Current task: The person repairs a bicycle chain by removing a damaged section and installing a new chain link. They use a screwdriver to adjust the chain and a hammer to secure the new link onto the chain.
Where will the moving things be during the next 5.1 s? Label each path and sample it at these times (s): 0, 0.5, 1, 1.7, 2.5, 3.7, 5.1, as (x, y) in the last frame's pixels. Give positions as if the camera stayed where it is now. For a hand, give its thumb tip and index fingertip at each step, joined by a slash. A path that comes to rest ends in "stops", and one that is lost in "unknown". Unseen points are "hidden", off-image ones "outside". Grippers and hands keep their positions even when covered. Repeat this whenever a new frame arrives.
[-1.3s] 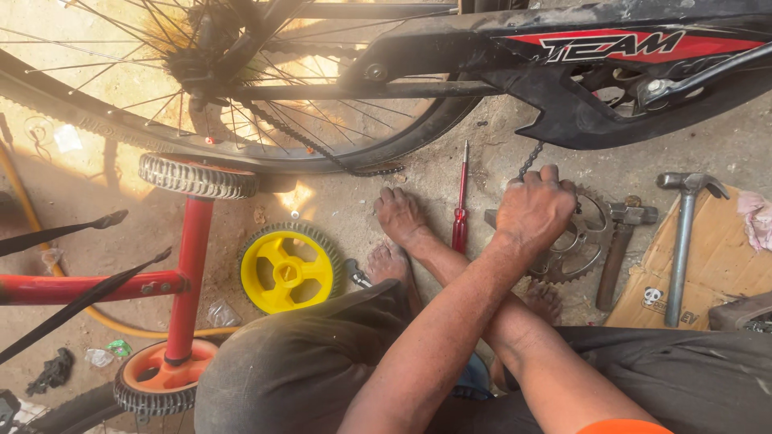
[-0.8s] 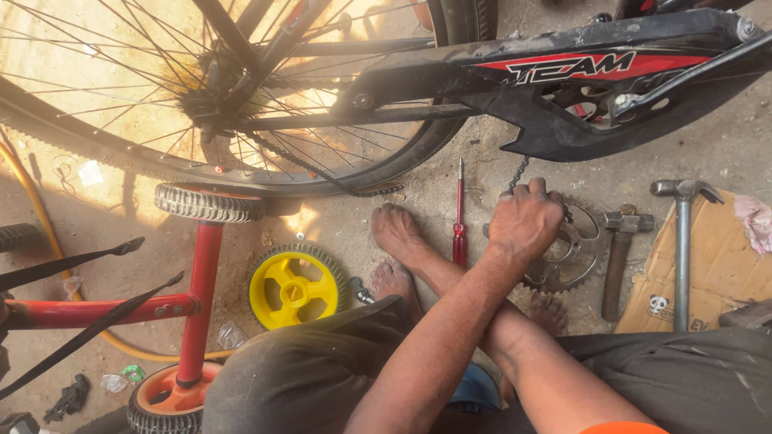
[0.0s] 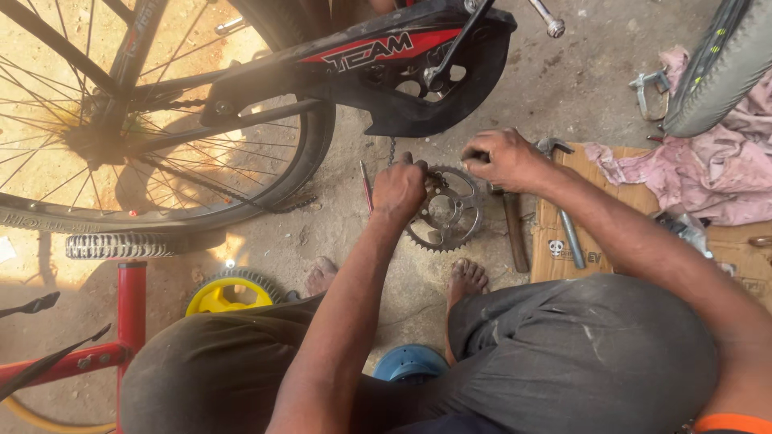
wooden-handled hammer: (513, 217) (513, 217) (513, 217) (513, 217) (513, 217) (519, 189) (497, 223)
short dark chain piece: (475, 156) (444, 176) (440, 171) (445, 171) (447, 170) hidden hidden
left hand: (416, 179)/(423, 173) (415, 182)/(418, 178) (418, 180)/(420, 175) (419, 180)/(420, 173) (420, 183)/(419, 176) (417, 178)/(418, 172) (455, 178)/(455, 175)
right hand: (467, 167)/(469, 162) (440, 182)/(440, 175) (443, 180)/(444, 173) (442, 177)/(442, 173) (445, 179)/(443, 171) (504, 198)/(512, 181) (503, 214)/(510, 204)

